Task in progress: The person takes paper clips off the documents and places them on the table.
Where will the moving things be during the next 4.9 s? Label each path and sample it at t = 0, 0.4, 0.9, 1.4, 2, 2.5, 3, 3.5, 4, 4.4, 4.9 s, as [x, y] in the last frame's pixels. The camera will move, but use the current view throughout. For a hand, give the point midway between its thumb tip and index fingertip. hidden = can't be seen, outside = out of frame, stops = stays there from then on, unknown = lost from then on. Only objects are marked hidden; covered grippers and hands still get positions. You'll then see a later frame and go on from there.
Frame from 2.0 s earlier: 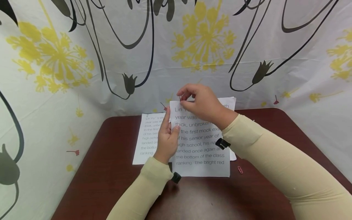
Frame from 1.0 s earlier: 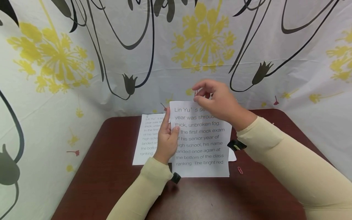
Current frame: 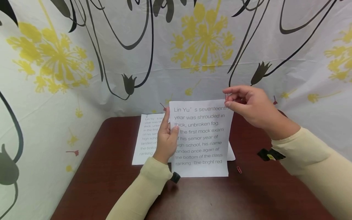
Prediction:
red paper clip: [226, 98] [236, 105] [248, 116] [254, 128] [250, 145] [245, 154] [244, 160] [242, 165] stops
right hand: [227, 98] [238, 104] [249, 118] [256, 130] [252, 146] [247, 154] [245, 161] [243, 166] [244, 168] [244, 167] [242, 136]

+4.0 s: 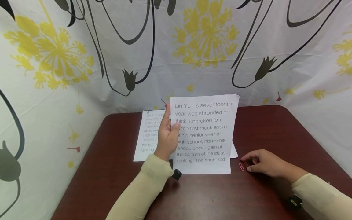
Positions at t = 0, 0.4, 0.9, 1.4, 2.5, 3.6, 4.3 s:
English text document: [202, 135] [202, 135] [202, 135] [202, 135] [206, 134] [232, 118] [237, 116]
left hand: [177, 114] [177, 114] [177, 113] [177, 114] [177, 113] [201, 129] [209, 124]
right hand: [247, 166] [247, 165] [246, 134] [236, 131] [239, 126] [268, 112] [270, 114]

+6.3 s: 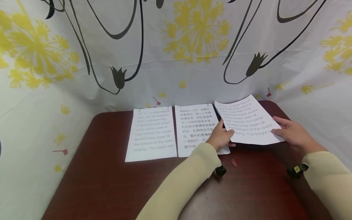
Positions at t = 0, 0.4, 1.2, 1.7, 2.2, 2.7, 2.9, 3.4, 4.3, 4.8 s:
left hand: [232, 124] [231, 123] [209, 114] [192, 112] [178, 116] [173, 118] [175, 119] [180, 125] [179, 125] [176, 124]
right hand: [275, 123] [277, 122] [277, 124] [259, 119] [232, 121] [227, 118] [226, 118] [223, 123] stops

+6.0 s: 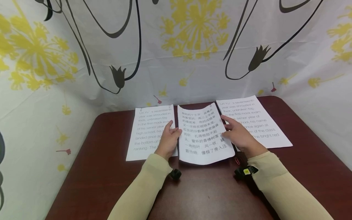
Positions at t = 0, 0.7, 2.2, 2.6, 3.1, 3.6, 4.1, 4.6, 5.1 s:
Chinese text document: [203, 134] [200, 131] [195, 131] [195, 130] [196, 129] [196, 132] [197, 136] stops
red paper clip: [211, 105] [206, 94] [201, 90] [202, 87] [207, 89] [210, 92] [217, 95] [220, 96] [220, 95]
yellow paper clip: hidden [174, 105] [165, 100] [164, 96] [167, 98] [168, 99] [170, 100] stops
left hand: [179, 124] [176, 121] [166, 113] [166, 112] [167, 113] [167, 114] [169, 115] stops
right hand: [225, 124] [226, 121] [222, 121] [224, 118] [226, 114] [228, 111] [229, 102] [223, 93] [221, 95]

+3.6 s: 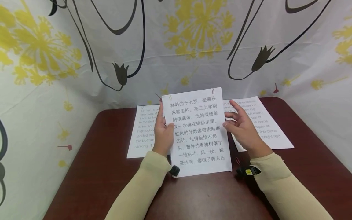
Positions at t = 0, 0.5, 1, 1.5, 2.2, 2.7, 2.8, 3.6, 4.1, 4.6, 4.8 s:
red paper clip: [213, 91] [219, 94] [223, 95] [223, 95] [223, 92] [227, 87] [228, 87] [239, 90] [244, 104] [249, 120] [249, 126]
right hand: [231, 111] [232, 102] [226, 93] [224, 95] [224, 91] [228, 87] [229, 86] [240, 89] [246, 103] [251, 120] [251, 127]

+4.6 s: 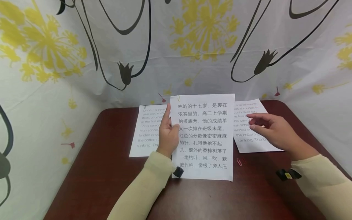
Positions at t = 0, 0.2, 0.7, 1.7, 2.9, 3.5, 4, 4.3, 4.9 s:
red paper clip: [250, 121] [251, 127] [250, 143] [249, 154] [248, 161] stops
right hand: [252, 122] [253, 129] [252, 143] [251, 154] [249, 142] [220, 106] [190, 100] [185, 99] [184, 99]

